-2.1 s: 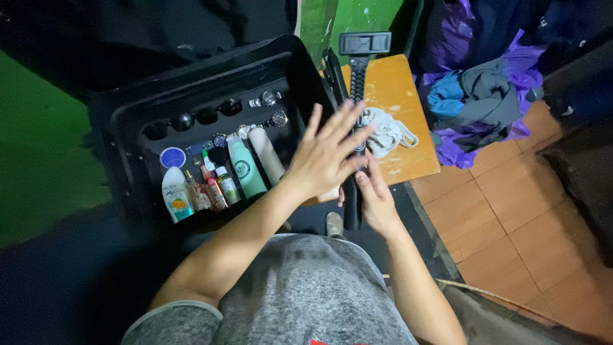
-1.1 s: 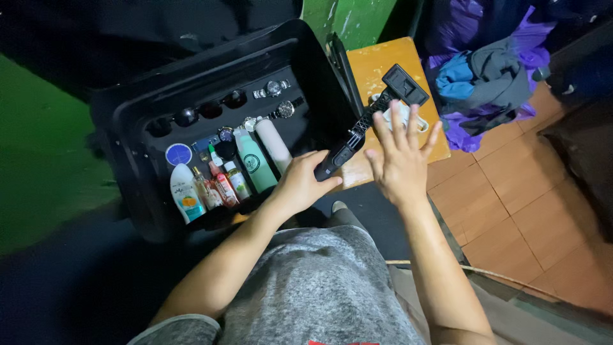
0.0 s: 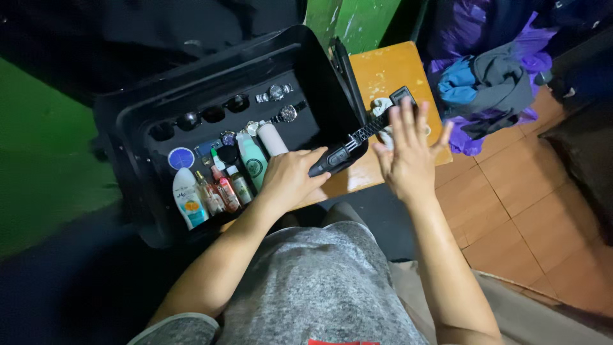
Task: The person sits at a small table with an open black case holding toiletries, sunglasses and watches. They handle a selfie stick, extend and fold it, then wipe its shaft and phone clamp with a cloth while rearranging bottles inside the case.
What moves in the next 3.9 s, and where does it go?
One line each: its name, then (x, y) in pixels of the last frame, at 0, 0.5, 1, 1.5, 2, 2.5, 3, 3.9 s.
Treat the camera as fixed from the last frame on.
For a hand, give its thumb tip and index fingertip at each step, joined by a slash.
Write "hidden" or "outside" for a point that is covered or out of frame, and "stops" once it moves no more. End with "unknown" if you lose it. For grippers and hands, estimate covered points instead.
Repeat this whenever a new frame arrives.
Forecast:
black selfie stick with phone clamp: (340, 153) (343, 156) (362, 160) (403, 141) (414, 126) (399, 127) (374, 121) (369, 120)
left hand: (328, 175)/(325, 148) (331, 178)/(328, 151) (348, 176)/(349, 148) (373, 161)/(378, 126) (360, 150)/(351, 108) (350, 158)/(333, 130) (355, 162)/(342, 161) (343, 169)/(347, 156)
right hand: (375, 140)/(397, 105) (385, 132)/(409, 97) (362, 175)/(367, 141) (402, 153)/(407, 131) (410, 138)/(415, 113) (399, 136)/(400, 114) (365, 154)/(362, 124) (352, 166)/(356, 127)

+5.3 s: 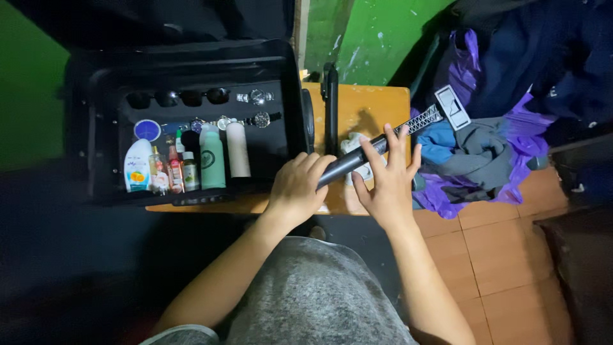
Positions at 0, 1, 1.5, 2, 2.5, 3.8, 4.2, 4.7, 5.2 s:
black selfie stick with phone clamp: (374, 147) (339, 162) (309, 145) (308, 147) (333, 161) (336, 129) (329, 128) (327, 104) (343, 90)
white cloth: (356, 158) (356, 158) (356, 158) (356, 158) (356, 158) (356, 158) (356, 158) (356, 158) (359, 136)
left hand: (324, 184)/(332, 159) (299, 185)/(297, 163) (274, 170)/(272, 149) (270, 169)/(272, 145) (290, 177)/(292, 153) (310, 160)/(311, 146) (296, 165)/(306, 148) (308, 147)/(315, 136) (333, 144)/(333, 128)
right hand: (355, 175)/(361, 140) (315, 176)/(312, 155) (310, 169)/(317, 128) (348, 169)/(350, 124) (402, 146)/(446, 129) (397, 107)/(407, 83) (399, 113)/(424, 80) (364, 165)/(398, 141) (346, 160)/(376, 140)

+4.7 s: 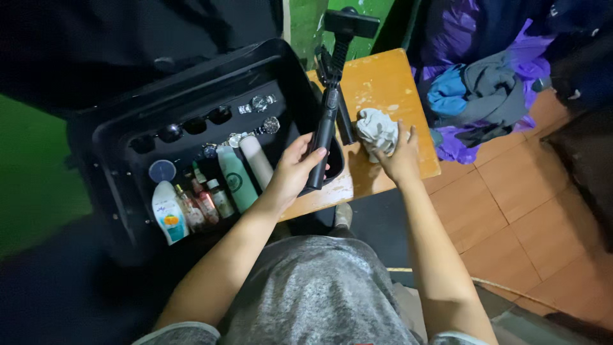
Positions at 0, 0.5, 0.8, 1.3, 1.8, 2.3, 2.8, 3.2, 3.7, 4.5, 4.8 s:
black selfie stick with phone clamp: (330, 103) (341, 85) (342, 81) (350, 112) (317, 110) (324, 101) (335, 98) (349, 106) (353, 126) (313, 129) (307, 131)
white cloth: (377, 132) (371, 126) (390, 121) (344, 104) (264, 117) (283, 115) (323, 145) (379, 170) (407, 167) (241, 174) (212, 127)
left hand: (323, 149)/(325, 137) (344, 141)/(339, 125) (347, 135)/(325, 112) (328, 158)/(321, 132) (304, 167)/(300, 140) (321, 159)/(315, 140) (329, 156)/(320, 134) (340, 170)/(332, 144) (340, 183)/(329, 158) (303, 187)/(291, 163) (283, 184)/(274, 159)
right hand: (373, 152)/(401, 120) (353, 150)/(377, 124) (374, 131)/(384, 107) (340, 129)/(355, 98) (354, 130)/(359, 115) (358, 131)/(348, 121) (344, 170)/(343, 140) (349, 158)/(358, 123) (362, 152)/(358, 123) (307, 163)/(303, 132) (313, 132)/(309, 106)

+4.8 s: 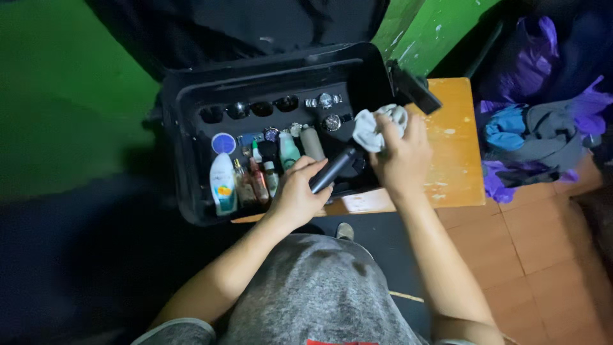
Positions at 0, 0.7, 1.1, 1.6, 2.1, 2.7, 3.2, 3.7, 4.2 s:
black selfie stick with phone clamp: (366, 139) (352, 134) (369, 127) (392, 138) (379, 119) (378, 107) (376, 114) (385, 128) (396, 120)
white cloth: (377, 127) (326, 157) (351, 156) (413, 133) (439, 135) (387, 155) (368, 154) (396, 132) (421, 149)
left hand: (330, 185)/(327, 159) (321, 180)/(319, 159) (335, 172)/(342, 159) (370, 180)/(367, 183) (374, 170)/(376, 164) (361, 167)/(365, 151) (344, 171)/(339, 137) (347, 172)/(349, 144) (360, 175)/(359, 141)
right hand: (370, 141)/(375, 116) (330, 169)/(330, 140) (343, 168)/(357, 140) (396, 148)/(409, 126) (473, 131)/(474, 109) (376, 166)/(386, 136) (363, 162)/(374, 134) (372, 153)/(390, 124) (400, 152)/(426, 133)

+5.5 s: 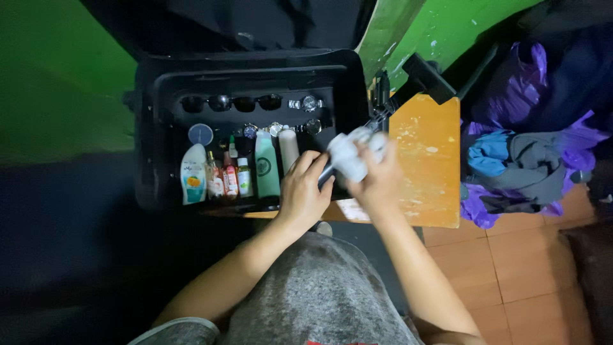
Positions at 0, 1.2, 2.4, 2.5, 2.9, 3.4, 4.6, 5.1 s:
black selfie stick with phone clamp: (366, 131) (360, 143) (373, 138) (374, 136) (359, 137) (350, 135) (363, 160) (368, 152)
white cloth: (354, 152) (379, 144) (389, 143) (367, 164) (370, 135) (359, 136) (410, 133) (375, 154)
left hand: (331, 177)/(327, 153) (330, 184)/(334, 159) (351, 191)/(358, 166) (350, 183)/(357, 178) (343, 192)/(344, 159) (326, 190)/(333, 155) (345, 205)/(351, 179) (358, 201)/(361, 174)
right hand: (351, 163)/(359, 137) (357, 160)/(374, 137) (373, 160)/(380, 133) (359, 175)/(363, 150) (358, 155)/(367, 125) (347, 152)/(359, 125) (406, 150)/(418, 120) (370, 173)/(375, 146)

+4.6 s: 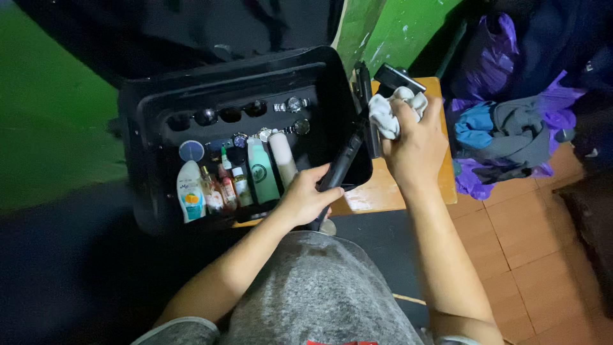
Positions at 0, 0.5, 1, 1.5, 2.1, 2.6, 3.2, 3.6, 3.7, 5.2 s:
black selfie stick with phone clamp: (352, 146) (356, 137) (354, 136) (336, 117) (327, 108) (326, 114) (335, 128) (353, 127) (358, 123) (380, 127)
white cloth: (393, 111) (363, 138) (349, 168) (372, 141) (326, 142) (342, 125) (343, 139) (374, 133) (375, 135) (386, 163)
left hand: (343, 192)/(344, 166) (354, 186)/(353, 160) (351, 191)/(348, 177) (334, 172)/(327, 149) (315, 164)/(311, 141) (306, 172)/(306, 150) (310, 186)/(311, 160) (324, 180)/(329, 159) (329, 177)/(333, 147) (363, 179)/(369, 167)
right hand: (391, 129)/(399, 98) (361, 157)/(362, 130) (350, 182)/(348, 155) (376, 145)/(384, 128) (313, 154)/(328, 124) (324, 137)/(334, 115) (326, 150)/(341, 126) (352, 143)/(370, 121) (353, 146)/(371, 122) (378, 168)/(390, 142)

